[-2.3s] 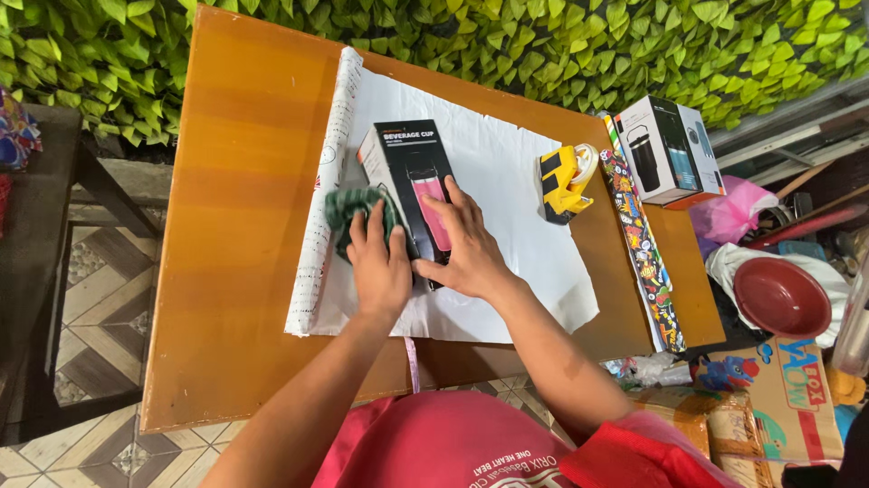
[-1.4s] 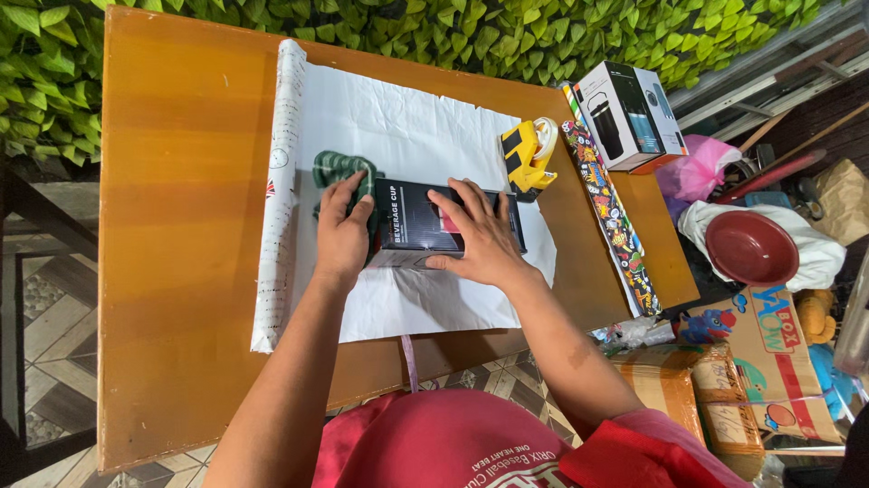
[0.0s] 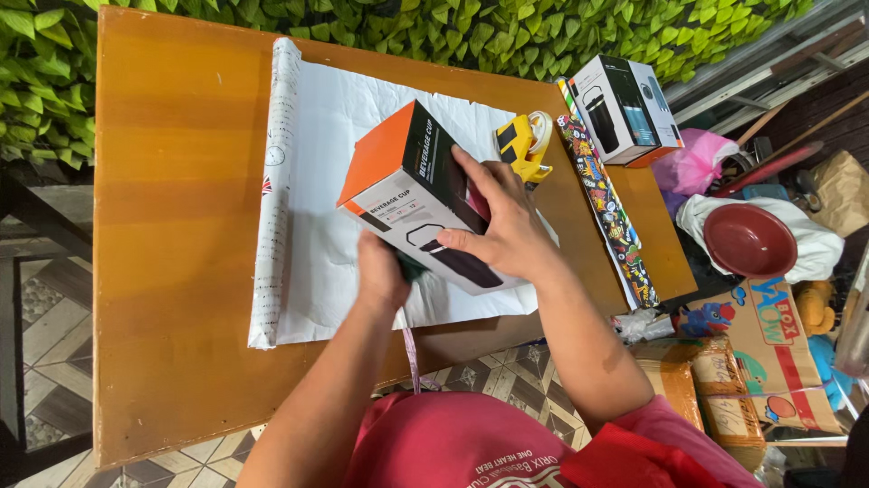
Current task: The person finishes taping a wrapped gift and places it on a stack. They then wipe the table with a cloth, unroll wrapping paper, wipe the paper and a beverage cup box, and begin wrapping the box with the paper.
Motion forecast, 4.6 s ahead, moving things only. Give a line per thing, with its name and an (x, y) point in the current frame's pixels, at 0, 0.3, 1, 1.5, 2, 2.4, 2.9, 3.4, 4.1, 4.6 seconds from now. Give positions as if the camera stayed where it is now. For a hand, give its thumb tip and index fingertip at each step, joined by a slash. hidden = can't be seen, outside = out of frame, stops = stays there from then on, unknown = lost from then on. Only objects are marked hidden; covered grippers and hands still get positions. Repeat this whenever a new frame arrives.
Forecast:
black beverage cup box with pink tumbler picture: (432, 201) (421, 190) (437, 226) (440, 236) (441, 242) (448, 237) (453, 219) (449, 164) stops
green plaid cloth: (409, 266) (419, 269) (312, 154) (495, 176) (437, 157) (473, 233) (491, 218) (556, 205) (593, 239) (593, 239)
white London-print wrapping paper: (387, 203) (387, 203) (387, 203) (387, 203) (387, 203) (387, 203) (387, 203) (387, 203) (344, 164) (365, 176)
left hand: (380, 207)/(400, 194) (393, 218)/(417, 205) (342, 171)/(327, 139) (457, 223)/(418, 159) (443, 235)/(367, 167) (448, 234)/(374, 166) (434, 209)/(363, 132) (401, 171)/(383, 143) (340, 212)/(333, 180) (475, 274)/(484, 261)
right hand: (441, 238)/(463, 151) (429, 212)/(460, 131) (439, 213)/(455, 166) (511, 194)/(510, 170) (456, 175)/(438, 156) (476, 238)/(459, 226) (494, 220)/(487, 206) (559, 222)/(559, 206) (476, 256)/(469, 239) (478, 256)/(477, 244)

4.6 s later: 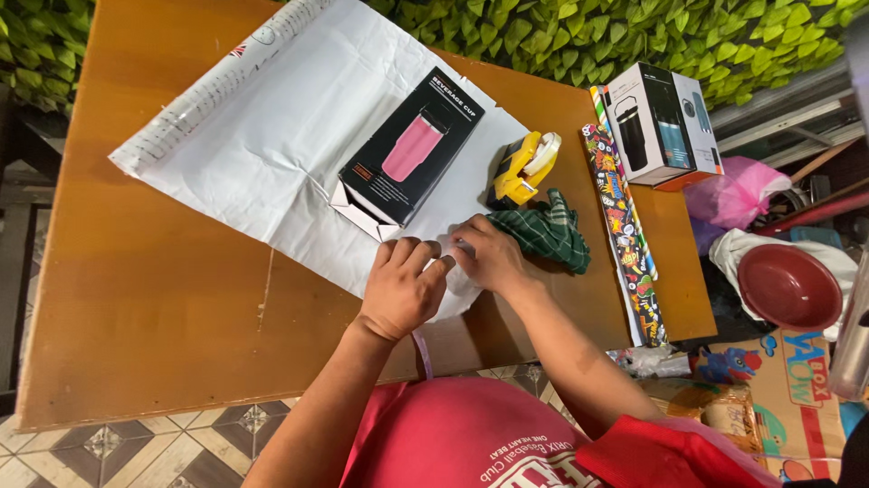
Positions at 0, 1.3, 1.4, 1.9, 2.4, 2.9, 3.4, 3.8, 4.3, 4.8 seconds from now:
black beverage cup box with pink tumbler picture: (410, 152) (410, 152) (410, 152) (410, 152) (410, 152) (353, 144) (366, 141) stops
white London-print wrapping paper: (326, 149) (304, 150) (304, 149) (307, 145) (337, 155) stops
yellow tape dispenser: (524, 169) (503, 178) (504, 178) (546, 159) (550, 189) stops
left hand: (436, 271)/(446, 258) (438, 283)/(444, 237) (438, 284)/(444, 239) (391, 269)/(386, 247) (386, 266)/(387, 232) (317, 215)/(265, 167) (312, 231)/(279, 180) (312, 230)/(285, 187) stops
right hand: (452, 252)/(452, 240) (486, 208)/(500, 194) (487, 204)/(500, 197) (544, 174)/(554, 184) (456, 230)/(450, 219) (444, 211)/(455, 162) (441, 216)/(444, 169) (438, 215)/(440, 174) stops

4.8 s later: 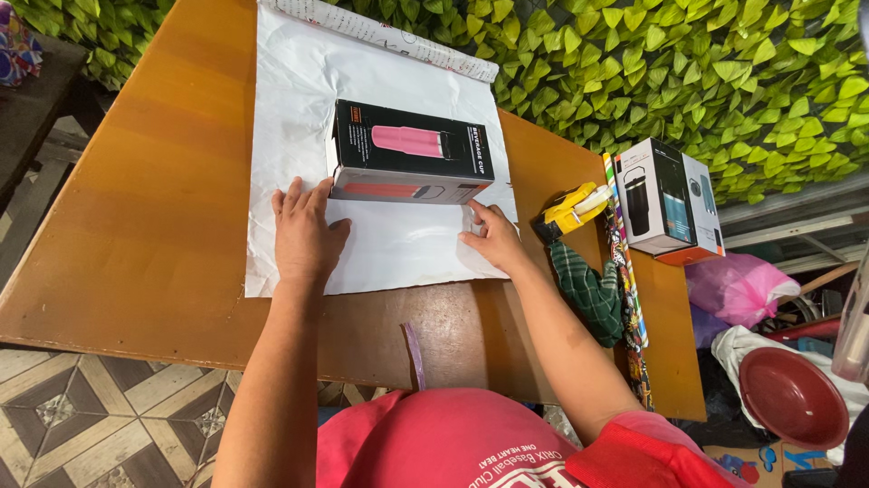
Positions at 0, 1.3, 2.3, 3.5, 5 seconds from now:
black beverage cup box with pink tumbler picture: (411, 152) (406, 150) (413, 131) (440, 211) (442, 209)
white London-print wrapping paper: (377, 159) (375, 157) (387, 106) (409, 165) (412, 169)
left hand: (345, 224)/(329, 181) (364, 298)/(365, 267) (368, 139)/(364, 136) (386, 234)/(377, 225) (386, 231)/(379, 197)
right hand: (461, 239)/(468, 201) (472, 286)/(474, 265) (499, 160)/(510, 156) (513, 240)/(521, 231) (511, 240)/(524, 224)

